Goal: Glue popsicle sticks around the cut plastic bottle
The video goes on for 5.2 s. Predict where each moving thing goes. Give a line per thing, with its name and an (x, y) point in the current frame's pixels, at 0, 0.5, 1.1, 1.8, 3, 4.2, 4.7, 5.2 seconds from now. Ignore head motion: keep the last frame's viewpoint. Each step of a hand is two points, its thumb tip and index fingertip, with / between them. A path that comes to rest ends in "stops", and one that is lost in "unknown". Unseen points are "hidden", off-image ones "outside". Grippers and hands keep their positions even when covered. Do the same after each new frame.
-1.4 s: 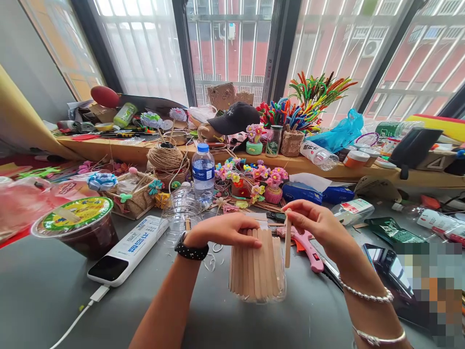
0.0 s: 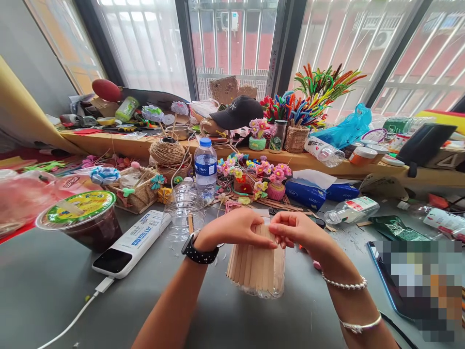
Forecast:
cut plastic bottle covered with popsicle sticks: (256, 263) (254, 270) (254, 236) (253, 240) (252, 249) (254, 254) stops
wooden popsicle stick: (277, 260) (275, 267) (271, 263) (267, 260) (291, 250) (256, 200) (259, 202) (254, 206)
pink hot glue gun: (317, 264) (317, 264) (317, 264) (317, 264) (317, 264) (304, 235) (307, 226) (309, 218)
left hand: (281, 248)/(256, 244) (278, 259)/(259, 255) (275, 250)/(263, 250) (242, 216)/(235, 219) (242, 219)/(238, 224) (246, 199)/(254, 197) (253, 202)/(255, 200) (247, 204)/(252, 204)
right hand: (268, 226)/(273, 234) (263, 237)/(269, 242) (271, 245)/(275, 248) (273, 251)/(274, 253) (292, 236)/(296, 242) (296, 238)/(307, 246) unknown

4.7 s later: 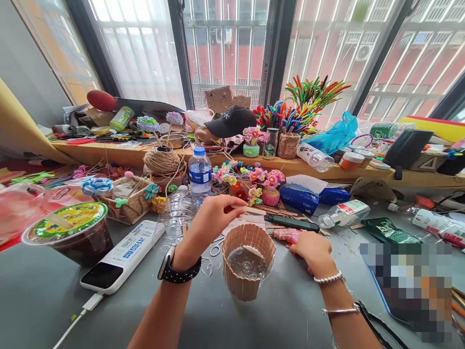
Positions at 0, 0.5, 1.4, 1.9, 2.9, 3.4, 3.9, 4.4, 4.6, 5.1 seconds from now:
pink hot glue gun: (299, 232) (302, 224) (315, 195) (320, 197) (323, 198) (323, 197) (324, 196) (325, 196) (328, 196) (330, 194)

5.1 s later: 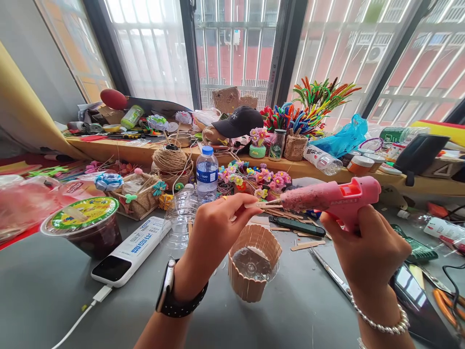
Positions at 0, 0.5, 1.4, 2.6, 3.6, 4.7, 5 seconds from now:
pink hot glue gun: (341, 198) (341, 198) (345, 197) (350, 196) (353, 197) stops
right hand: (329, 209)/(348, 231) (331, 209)/(350, 232) (338, 208)/(357, 232) (344, 209)/(359, 230) (342, 210)/(358, 229) (344, 210)/(364, 233) (345, 210)/(363, 233)

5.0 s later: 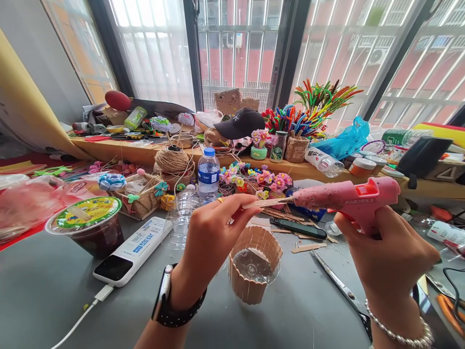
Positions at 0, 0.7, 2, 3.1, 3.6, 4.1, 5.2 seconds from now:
wooden popsicle stick: (266, 203) (266, 203) (264, 202) (264, 202) (264, 200) (267, 203) (260, 211)
pink hot glue gun: (356, 199) (360, 199) (363, 198) (364, 197) (362, 197) (355, 195) (368, 195)
right hand: (345, 212)/(364, 236) (352, 212)/(372, 239) (353, 211)/(378, 240) (352, 209)/(381, 239) (355, 210)/(379, 237) (347, 207)/(363, 219) (343, 207)/(375, 229)

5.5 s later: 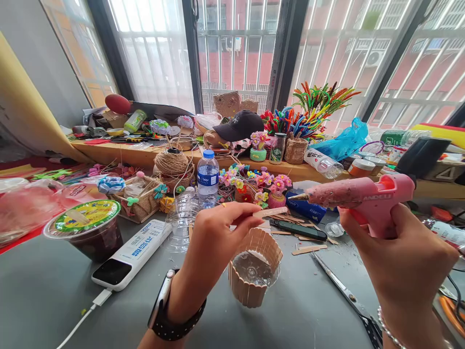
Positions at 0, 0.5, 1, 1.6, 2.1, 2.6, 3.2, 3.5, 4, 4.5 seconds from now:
pink hot glue gun: (367, 198) (355, 202) (350, 203) (349, 202) (350, 202) (352, 202) (353, 202) (359, 203) (360, 201) (363, 200)
right hand: (343, 210)/(380, 235) (336, 216)/(361, 242) (335, 216)/(360, 245) (336, 216)/(361, 246) (335, 215)/(362, 246) (339, 217)/(363, 245) (337, 216)/(359, 240) (343, 217)/(364, 241) (343, 215)/(369, 240) (344, 213)/(366, 232)

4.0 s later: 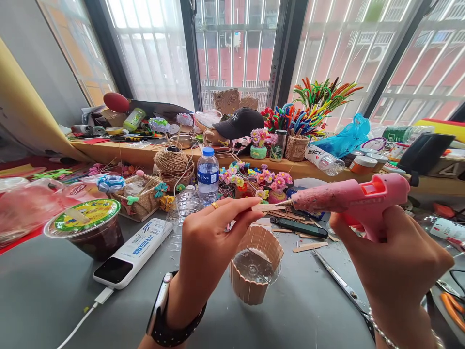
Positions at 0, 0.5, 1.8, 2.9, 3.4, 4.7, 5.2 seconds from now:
wooden popsicle stick: (267, 207) (268, 207) (263, 203) (263, 203) (262, 202) (247, 202) (260, 209)
pink hot glue gun: (361, 199) (364, 198) (359, 196) (361, 195) (358, 196) hidden (301, 239)
left hand: (259, 213)/(263, 203) (257, 212)/(260, 203) (251, 209)/(252, 197) (250, 211)/(252, 198) (248, 209)/(251, 198) (240, 201)/(242, 194) (254, 206)/(257, 201)
right hand: (344, 214)/(370, 239) (345, 211)/(368, 231) (342, 209)/(363, 219) (347, 209)/(366, 225) (345, 209)/(363, 225) unknown

